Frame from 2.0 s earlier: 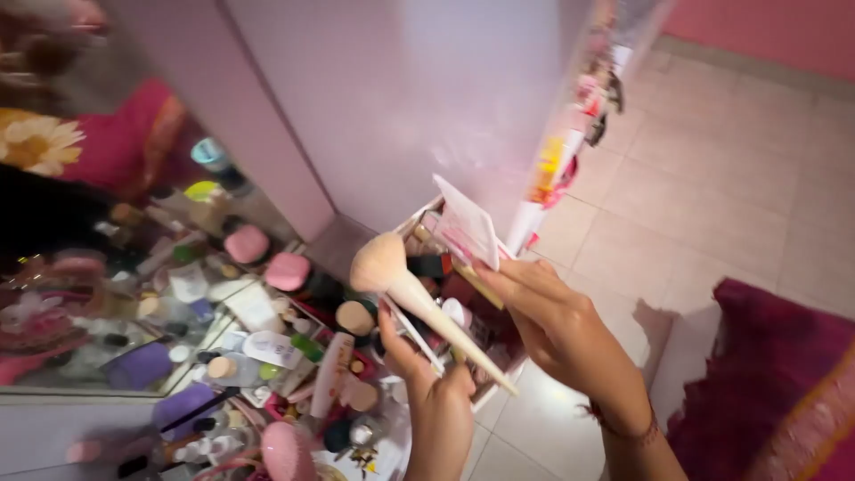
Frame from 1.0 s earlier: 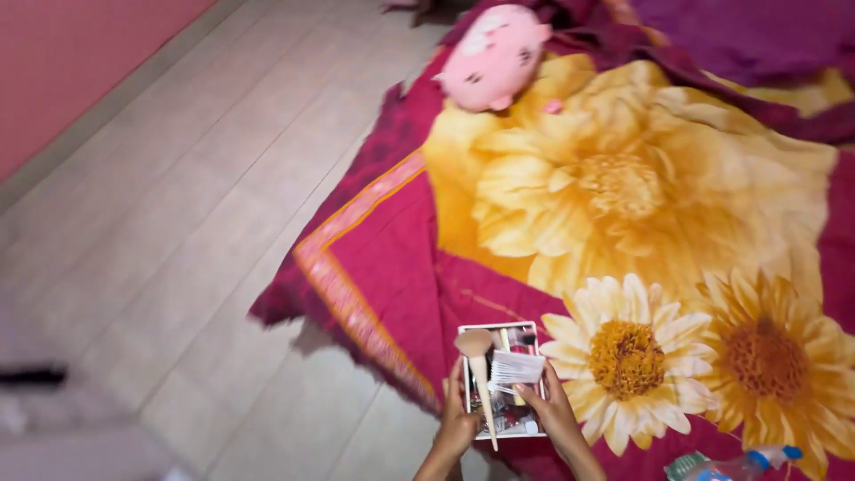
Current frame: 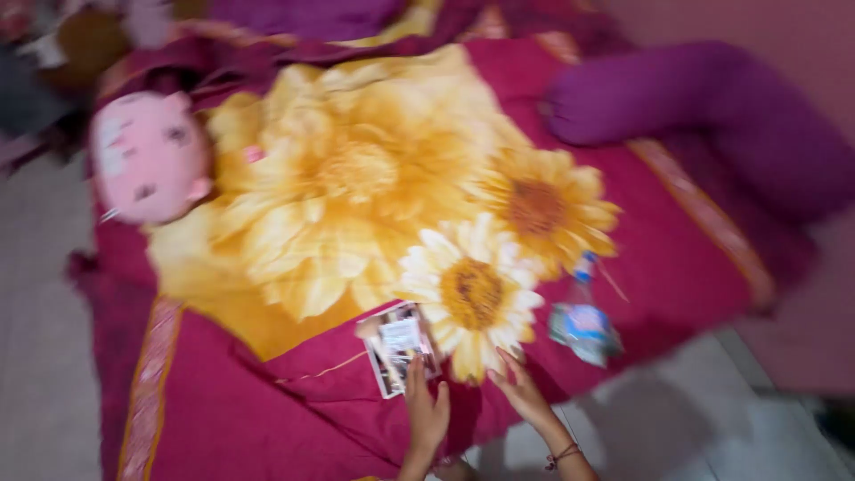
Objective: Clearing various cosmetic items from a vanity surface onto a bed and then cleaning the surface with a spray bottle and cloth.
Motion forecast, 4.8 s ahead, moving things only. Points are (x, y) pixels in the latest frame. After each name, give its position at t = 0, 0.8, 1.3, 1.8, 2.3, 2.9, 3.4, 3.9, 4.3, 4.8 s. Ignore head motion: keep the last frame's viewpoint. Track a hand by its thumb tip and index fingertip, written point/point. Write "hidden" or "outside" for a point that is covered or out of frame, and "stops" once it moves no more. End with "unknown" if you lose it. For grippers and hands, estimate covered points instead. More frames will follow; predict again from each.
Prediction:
white makeup tray with powder brush: (399, 349) hidden hidden hidden hidden hidden hidden hidden (405, 368) (405, 368)
orange jar with pink lid: hidden hidden hidden hidden hidden hidden hidden hidden outside (477, 372)
dark bottle with green label: hidden hidden hidden hidden hidden hidden hidden hidden outside (514, 379)
left hand: (440, 383)/(421, 355) outside unknown
right hand: (489, 372)/(495, 348) outside unknown

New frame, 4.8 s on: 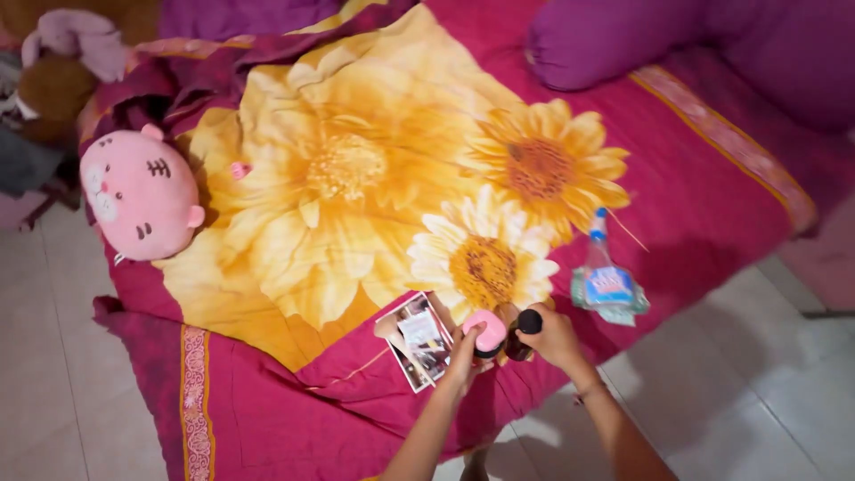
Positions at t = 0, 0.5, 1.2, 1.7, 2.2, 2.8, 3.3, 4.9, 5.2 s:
orange jar with pink lid: (485, 333) (476, 311) (494, 311) stops
dark bottle with green label: (524, 333) (507, 314) (535, 294) stops
left hand: (483, 320)/(474, 323) (478, 300)/(474, 316) (606, 388)/(589, 354) outside outside outside outside unknown
right hand: (516, 334)/(525, 311) (507, 302)/(516, 276) (661, 426)/(685, 398) outside outside outside outside outside outside

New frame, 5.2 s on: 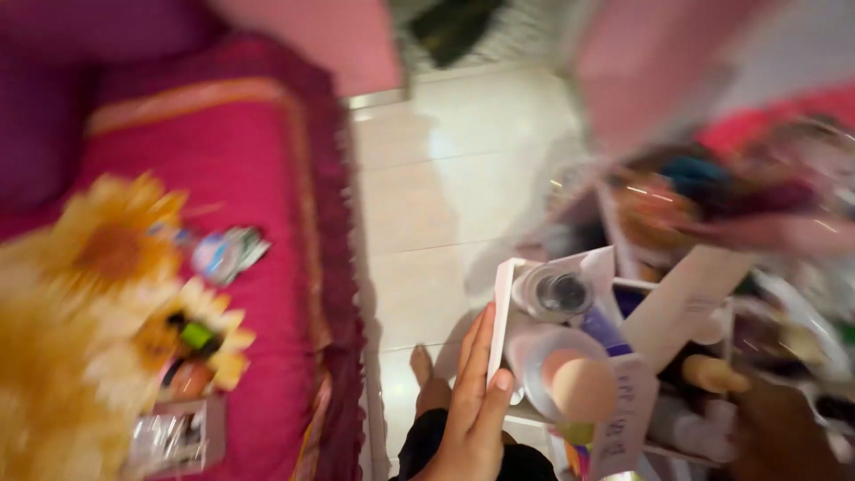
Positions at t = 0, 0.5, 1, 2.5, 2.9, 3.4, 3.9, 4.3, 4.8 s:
white organizer box of skincare tubes and bottles: (615, 361) (235, 437) outside hidden hidden hidden hidden outside outside
wicker basket of hair accessories: (715, 194) (715, 194) (715, 194) (715, 194) (694, 184) (691, 180) (638, 197) (443, 244) (150, 303)
left hand: (496, 374)/(488, 308) outside outside (442, 288)/(451, 266) (581, 216)/(578, 213) (589, 188)/(585, 194) (568, 215)/(562, 213) (422, 262)/(421, 247) (199, 320)/(211, 316)
right hand: (728, 373)/(728, 388) (335, 377)/(330, 375) (225, 474)/(225, 467) (577, 308)/(571, 295) (741, 156)/(724, 164) (744, 163)/(716, 188) (683, 194)/(668, 194) (474, 264)/(468, 277) (160, 280)/(177, 285)

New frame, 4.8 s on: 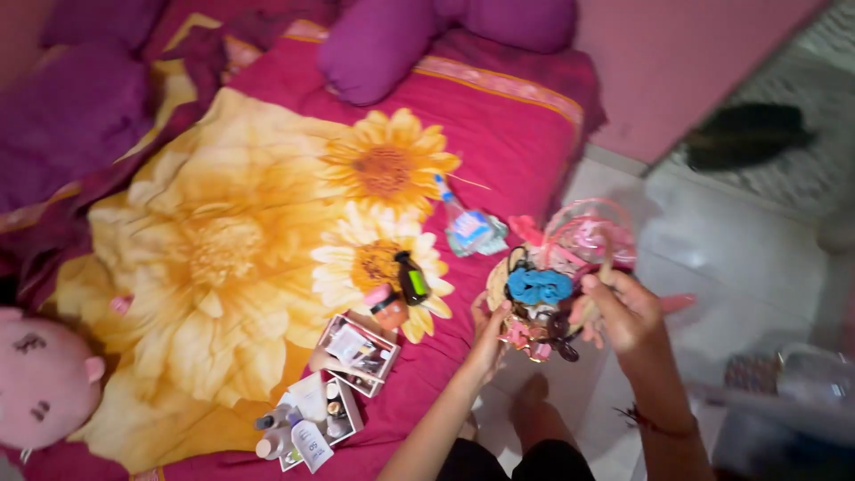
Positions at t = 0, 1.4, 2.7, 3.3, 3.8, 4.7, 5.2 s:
wicker basket of hair accessories: (554, 285) (411, 204) stops
lime green jar: hidden hidden outside outside outside outside (549, 320)
jar with light blue lid: hidden hidden outside outside outside outside (566, 334)
jar with black lid: outside outside outside outside outside outside (592, 364)
left hand: (508, 298)/(488, 291) (460, 235)/(452, 232) outside outside outside outside/(755, 468) (544, 368)/(532, 338)
right hand: (590, 277)/(585, 285) (521, 230)/(525, 219) outside outside outside outside (573, 398)/(597, 343)

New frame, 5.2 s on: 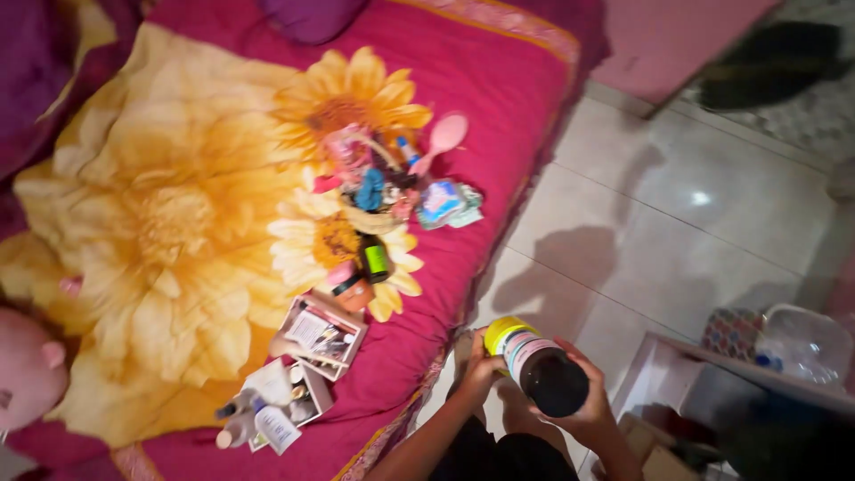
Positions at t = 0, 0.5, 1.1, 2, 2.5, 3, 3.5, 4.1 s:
lime green jar: (506, 337) (394, 264) (373, 247) (400, 267) hidden hidden hidden hidden
jar with light blue lid: (524, 353) (427, 270) (397, 248) hidden hidden hidden hidden hidden
jar with black lid: (552, 381) (436, 270) (390, 240) (381, 247) hidden hidden hidden hidden
left hand: (506, 369)/(498, 332) (423, 283)/(412, 263) (409, 264)/(412, 264) (577, 308)/(573, 301) outside outside outside outside
right hand: (529, 412)/(561, 352) (428, 301)/(449, 247) (390, 268)/(412, 220) (661, 400)/(694, 406) outside outside outside outside

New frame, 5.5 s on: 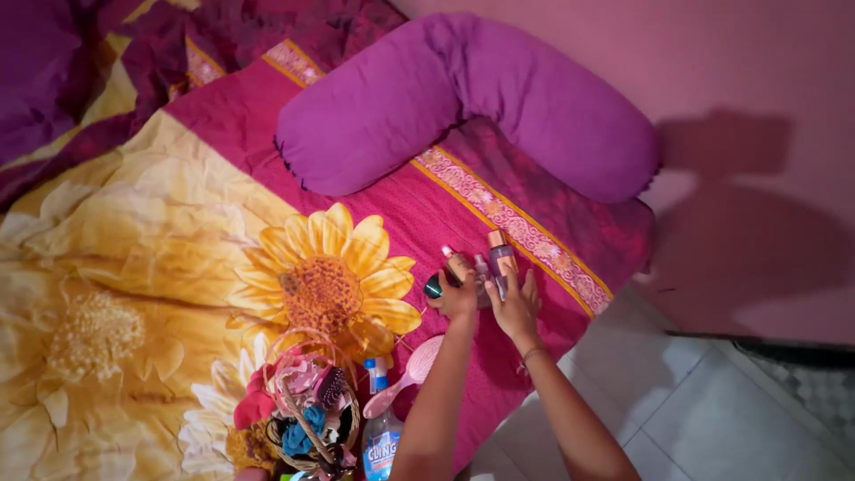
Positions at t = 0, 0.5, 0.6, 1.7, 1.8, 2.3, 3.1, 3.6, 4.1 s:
white lotion bottle with black cap: hidden hidden hidden outside outside outside outside (391, 321) (408, 327)
clear bottle with pink cap: hidden hidden hidden outside outside hidden outside (415, 348) (389, 292)
bottle with cream cap: hidden hidden hidden hidden hidden hidden outside (423, 304) (424, 303)
left hand: (470, 268)/(440, 270) (577, 415)/(553, 364) outside/(625, 438) outside outside outside outside/(552, 467) (399, 326)/(385, 323) (479, 376)/(457, 347)
right hand: (486, 283)/(503, 266) (615, 457)/(671, 433) outside outside outside outside outside (404, 345)/(417, 323) (494, 378)/(515, 349)

